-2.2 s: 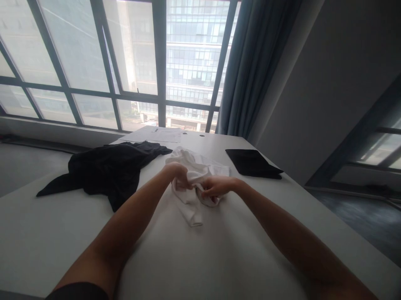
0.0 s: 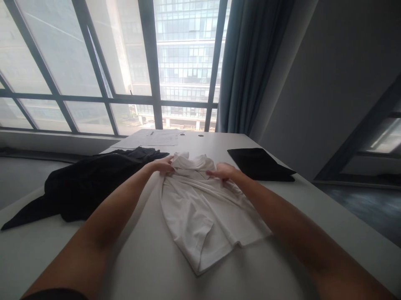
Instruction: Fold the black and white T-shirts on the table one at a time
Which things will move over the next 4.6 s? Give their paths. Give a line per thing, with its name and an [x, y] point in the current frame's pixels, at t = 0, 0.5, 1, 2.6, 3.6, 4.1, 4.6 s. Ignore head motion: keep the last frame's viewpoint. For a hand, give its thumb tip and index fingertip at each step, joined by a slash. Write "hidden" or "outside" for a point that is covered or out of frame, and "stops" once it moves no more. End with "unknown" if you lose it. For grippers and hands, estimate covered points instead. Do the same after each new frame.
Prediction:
white T-shirt: [200, 205] [205, 195] [211, 172] [197, 192] [197, 190] stops
left hand: [172, 170]/[177, 160] [172, 150]/[173, 150] [168, 118]/[164, 124] [149, 193]/[132, 201] [142, 192]/[131, 193] [138, 189]/[134, 192] [141, 187]/[130, 196]
right hand: [205, 175]/[216, 177] [230, 145]/[231, 145] [267, 98]/[269, 98] [240, 199]/[240, 193] [254, 193]/[257, 193] [256, 194]/[256, 194] [259, 199]/[259, 199]

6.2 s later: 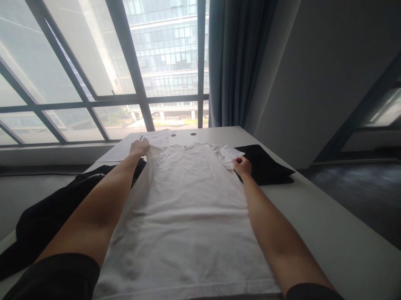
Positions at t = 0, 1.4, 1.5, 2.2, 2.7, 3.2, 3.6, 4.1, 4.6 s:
white T-shirt: [188, 204] [202, 211] [202, 209] [198, 208] [192, 211] [193, 209] [197, 209] [200, 205] [207, 206]
right hand: [234, 160]/[235, 161] [179, 188]/[184, 179] [186, 189]/[188, 181] [192, 198]/[194, 197] [188, 173]/[194, 174] [197, 156]/[197, 155] [198, 164]/[202, 162] [208, 178]/[210, 174] [228, 168]/[235, 164]

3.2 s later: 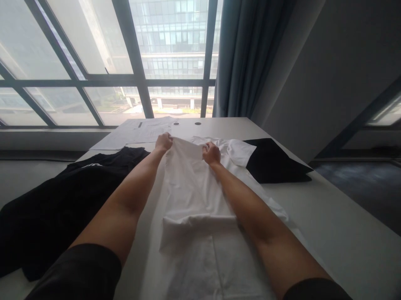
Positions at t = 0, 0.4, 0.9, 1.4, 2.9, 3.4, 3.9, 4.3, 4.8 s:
white T-shirt: [199, 204] [203, 204] [209, 201] [216, 203] [195, 211] [196, 213] [194, 216] [196, 218] [200, 220]
left hand: [172, 141]/[170, 139] [183, 165]/[176, 158] [186, 186]/[177, 174] [191, 204]/[192, 186] [175, 158]/[176, 158] [186, 161]/[181, 161] [202, 181]/[201, 176] [201, 203]/[189, 179] [205, 233]/[201, 201]
right hand: [205, 148]/[205, 146] [206, 157]/[210, 155] [218, 173]/[220, 168] [241, 163]/[247, 159] [221, 193]/[222, 189] [243, 221]/[237, 199] [210, 226]/[215, 187] [222, 255]/[214, 210] [218, 235]/[227, 229]

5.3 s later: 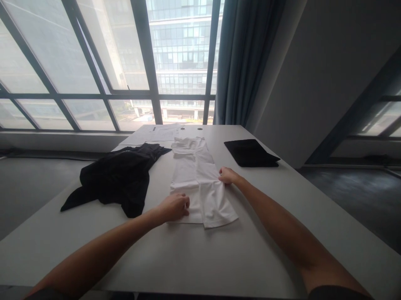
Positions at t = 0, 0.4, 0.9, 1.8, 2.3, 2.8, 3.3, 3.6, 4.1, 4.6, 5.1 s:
white T-shirt: [198, 180] [196, 183] [198, 185] [198, 184] [197, 184] [199, 173] [200, 171] [199, 170] [199, 173] [200, 174] [201, 175]
left hand: [188, 213]/[188, 210] [184, 221]/[183, 221] [202, 176]/[202, 171] [196, 209]/[197, 190] [192, 212]/[197, 194] [186, 215]/[189, 198] [187, 203]/[186, 205] [184, 202]/[190, 202] [180, 196]/[177, 192] [175, 200]/[178, 198] [176, 206]/[181, 203]

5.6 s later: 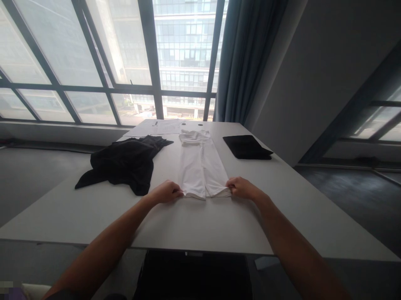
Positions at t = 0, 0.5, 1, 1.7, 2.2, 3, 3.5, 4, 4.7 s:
white T-shirt: [202, 164] [201, 162] [201, 162] [201, 164] [203, 174] [202, 176] [206, 192] [200, 186] [201, 184]
left hand: [183, 194]/[182, 195] [195, 194]/[193, 193] [202, 197]/[203, 191] [180, 183]/[179, 177] [188, 168]/[184, 170] [185, 167]/[183, 158] [185, 180]/[183, 176] [183, 145]/[182, 145] [182, 141]/[184, 138]
right hand: [231, 188]/[227, 191] [218, 195]/[217, 191] [217, 192]/[213, 182] [227, 184]/[226, 178] [220, 174]/[222, 173] [217, 164]/[221, 157] [224, 181]/[227, 177] [205, 142]/[205, 144] [213, 138]/[213, 138]

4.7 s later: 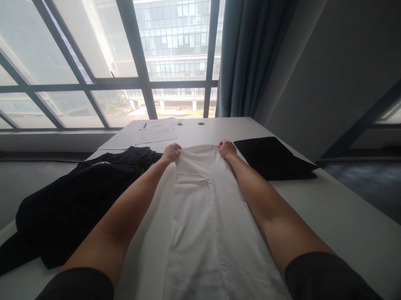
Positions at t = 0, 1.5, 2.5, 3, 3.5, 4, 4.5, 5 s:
left hand: [177, 155]/[180, 150] [179, 158]/[175, 158] [196, 155]/[197, 155] [199, 153]/[201, 151] [213, 156]/[206, 156] [209, 157]/[209, 153] [216, 149]/[217, 149] [209, 156]/[210, 151]
right hand: [220, 147]/[220, 146] [189, 165]/[190, 165] [232, 135]/[231, 137] [240, 127]/[240, 130] [243, 123]/[242, 128] [242, 122]/[243, 127] [247, 118]/[248, 124] [257, 115]/[253, 121]

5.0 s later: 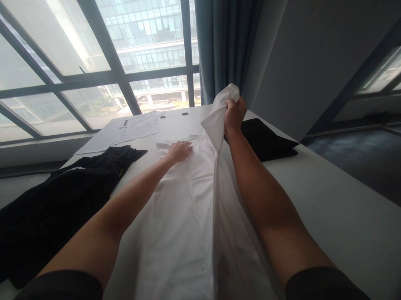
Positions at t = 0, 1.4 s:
left hand: [191, 146]/[192, 142] [160, 169]/[156, 168]

